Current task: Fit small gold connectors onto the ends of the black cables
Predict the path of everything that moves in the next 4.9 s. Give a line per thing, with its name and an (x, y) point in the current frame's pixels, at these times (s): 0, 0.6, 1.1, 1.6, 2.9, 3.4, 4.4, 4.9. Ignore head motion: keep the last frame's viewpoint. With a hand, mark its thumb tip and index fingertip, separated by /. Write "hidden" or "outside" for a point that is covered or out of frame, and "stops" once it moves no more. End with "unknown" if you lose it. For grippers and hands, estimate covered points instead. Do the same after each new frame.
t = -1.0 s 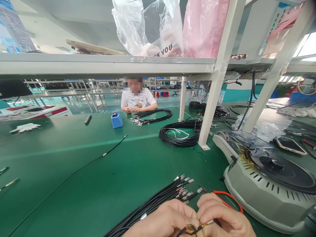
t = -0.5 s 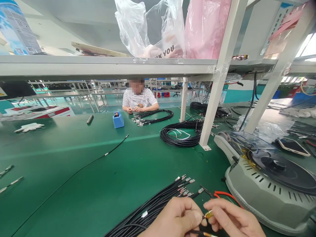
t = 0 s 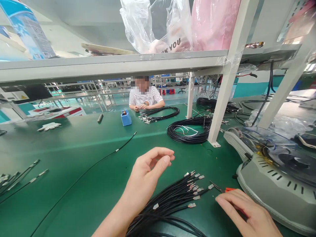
black cable with metal ends: hidden hidden (204, 208) (204, 203) (208, 209) (210, 209) (205, 207) (211, 212)
small gold connector: hidden hidden (217, 209) (211, 195) (218, 207) (217, 207) (217, 206) (220, 211)
left hand: (172, 157)/(175, 157) (181, 210)/(188, 218) (194, 209)/(198, 216) (204, 202)/(198, 211) (205, 212)/(208, 210) (213, 212)/(223, 215) (208, 211)/(215, 208) (210, 214)/(215, 215)
right hand: (218, 201)/(217, 206) (206, 193)/(201, 198) (218, 202)/(215, 209) (218, 200)/(214, 204) (219, 205)/(220, 207) (217, 207)/(218, 210) (219, 202)/(217, 207) (219, 209)/(224, 213)

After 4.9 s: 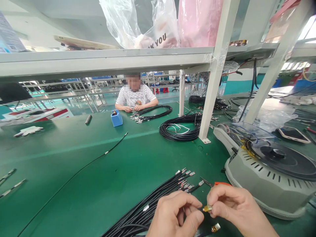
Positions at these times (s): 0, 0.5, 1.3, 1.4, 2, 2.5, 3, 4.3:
black cable with metal ends: (198, 210) (203, 212) (201, 213) (201, 213) (196, 212) (196, 219) (195, 213) (184, 195)
small gold connector: (207, 209) (206, 213) (204, 210) (204, 210) (202, 207) (203, 209) (199, 210) (199, 199)
left hand: (198, 212)/(203, 213) (191, 216)/(197, 226) (193, 218)/(200, 226) (193, 215)/(199, 220) (195, 206)/(201, 212) (204, 203)/(200, 212) (188, 206)/(195, 207) (181, 184)/(184, 196)
right hand: (206, 207)/(211, 210) (205, 209)/(207, 214) (202, 208)/(204, 217) (200, 205)/(202, 215) (201, 197)/(202, 205) (202, 199)/(204, 210) (200, 208)/(203, 214) (202, 196)/(196, 204)

